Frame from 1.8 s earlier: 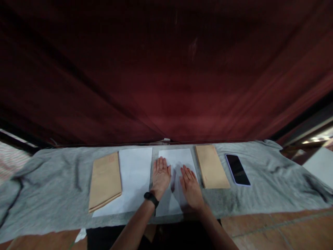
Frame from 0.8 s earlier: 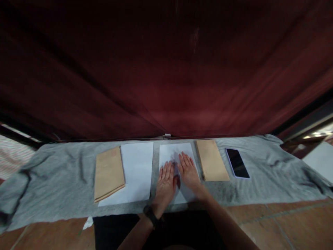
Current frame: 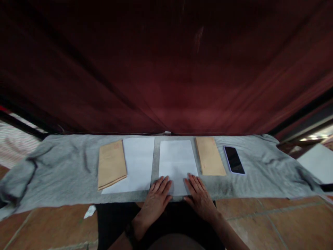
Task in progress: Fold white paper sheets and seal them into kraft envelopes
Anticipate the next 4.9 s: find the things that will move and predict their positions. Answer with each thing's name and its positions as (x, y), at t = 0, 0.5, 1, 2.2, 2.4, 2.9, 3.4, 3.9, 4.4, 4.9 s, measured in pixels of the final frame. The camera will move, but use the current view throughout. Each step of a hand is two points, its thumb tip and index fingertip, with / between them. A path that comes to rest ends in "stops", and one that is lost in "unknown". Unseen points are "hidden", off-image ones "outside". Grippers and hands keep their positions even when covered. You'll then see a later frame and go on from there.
white paper sheet: (177, 165) (176, 176) (177, 171) (176, 164) stops
left hand: (168, 195)/(172, 183) (163, 205)/(169, 202) (160, 185)/(161, 185) (159, 165)/(158, 166) (159, 164)/(158, 164) (160, 160)/(158, 160) (161, 160)/(159, 158) (160, 161)/(159, 159) (175, 164)/(175, 156) (172, 164)/(170, 154)
right hand: (186, 198)/(185, 181) (196, 200)/(189, 195) (195, 181)/(194, 180) (191, 165)/(195, 157) (189, 165)/(192, 157) (186, 166)/(185, 160) (183, 165)/(184, 158) (179, 168)/(180, 159) (181, 169)/(180, 159) (178, 163)/(178, 156)

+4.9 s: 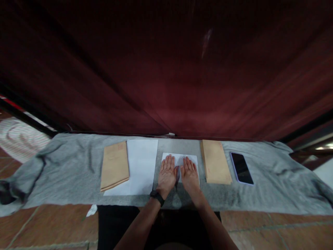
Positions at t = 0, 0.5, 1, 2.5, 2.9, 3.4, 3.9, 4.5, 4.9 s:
white paper sheet: (180, 167) (179, 168) (179, 168) (179, 168) (179, 168) (179, 167) (183, 162) (178, 172) (178, 175)
left hand: (175, 168)/(174, 158) (173, 167)/(171, 157) (177, 173)/(176, 162) (174, 183)/(169, 171) (168, 185)/(177, 175) (185, 185)/(183, 173) (182, 177)/(184, 168) (177, 184)/(175, 186) (180, 194)/(184, 195)
right hand: (182, 168)/(182, 160) (182, 165)/(184, 156) (187, 168)/(191, 159) (187, 184)/(195, 172) (189, 184)/(193, 172) (194, 173)/(196, 168) (194, 169)/(192, 169) (194, 175)/(192, 173) (195, 175)/(194, 169)

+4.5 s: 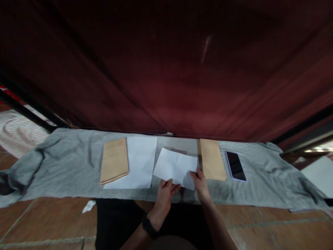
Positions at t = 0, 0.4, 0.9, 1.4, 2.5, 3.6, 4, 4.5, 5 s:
left hand: (175, 178)/(173, 180) (178, 187)/(181, 189) (177, 184)/(178, 173) (174, 172)/(177, 161) (180, 177)/(180, 166) (176, 195)/(179, 184) (176, 196)/(178, 186) (177, 196)/(178, 185) (176, 194)/(179, 183)
right hand: (191, 171)/(189, 169) (192, 171)/(191, 166) (183, 174)/(183, 164) (178, 171)/(177, 163) (184, 171)/(188, 160) (172, 172)/(169, 163) (168, 172)/(164, 165) (162, 167)/(159, 161) (181, 189)/(178, 178)

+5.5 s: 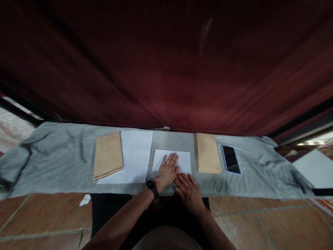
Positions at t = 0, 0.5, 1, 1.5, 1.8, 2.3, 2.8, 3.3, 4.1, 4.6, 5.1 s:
left hand: (178, 168)/(179, 157) (186, 171)/(190, 164) (190, 161)/(192, 154) (182, 180)/(184, 169) (174, 185)/(172, 169) (167, 182)/(167, 168) (171, 180)/(172, 167) (170, 180)/(172, 167) (175, 169)/(177, 159) (164, 164)/(161, 153) (156, 162)/(153, 159)
right hand: (178, 189)/(174, 179) (179, 191)/(174, 181) (180, 190)/(174, 180) (180, 190)/(174, 181) (183, 190)/(180, 178) (183, 186)/(181, 174) (172, 165)/(171, 156) (175, 159)/(178, 151) (180, 165)/(185, 155) stops

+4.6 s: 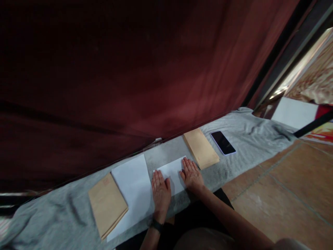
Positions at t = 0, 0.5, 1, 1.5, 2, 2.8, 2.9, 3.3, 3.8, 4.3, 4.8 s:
white paper sheet: (174, 177) (172, 178) (170, 173) (175, 167) (174, 174) stops
left hand: (167, 180)/(160, 171) (158, 183)/(154, 181) (159, 175)/(155, 174) unknown
right hand: (181, 172)/(183, 160) (181, 172)/(183, 160) (171, 193)/(171, 171) (190, 164)/(181, 160) (193, 175)/(190, 165) (180, 180)/(175, 169) (181, 179)/(175, 169) (176, 175)/(173, 166) (178, 172)/(177, 161) (180, 173)/(181, 160) (182, 173)/(183, 161)

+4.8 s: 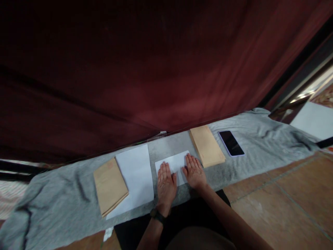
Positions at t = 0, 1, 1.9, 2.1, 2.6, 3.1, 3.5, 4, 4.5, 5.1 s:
left hand: (173, 175)/(167, 164) (174, 175)/(169, 164) (173, 187)/(171, 177) (175, 171)/(172, 163) (172, 176)/(167, 167) (176, 184)/(173, 173) stops
right hand: (184, 168)/(187, 156) (190, 186)/(191, 171) (179, 178)/(176, 168) (178, 172)/(174, 163) (179, 168)/(181, 157) stops

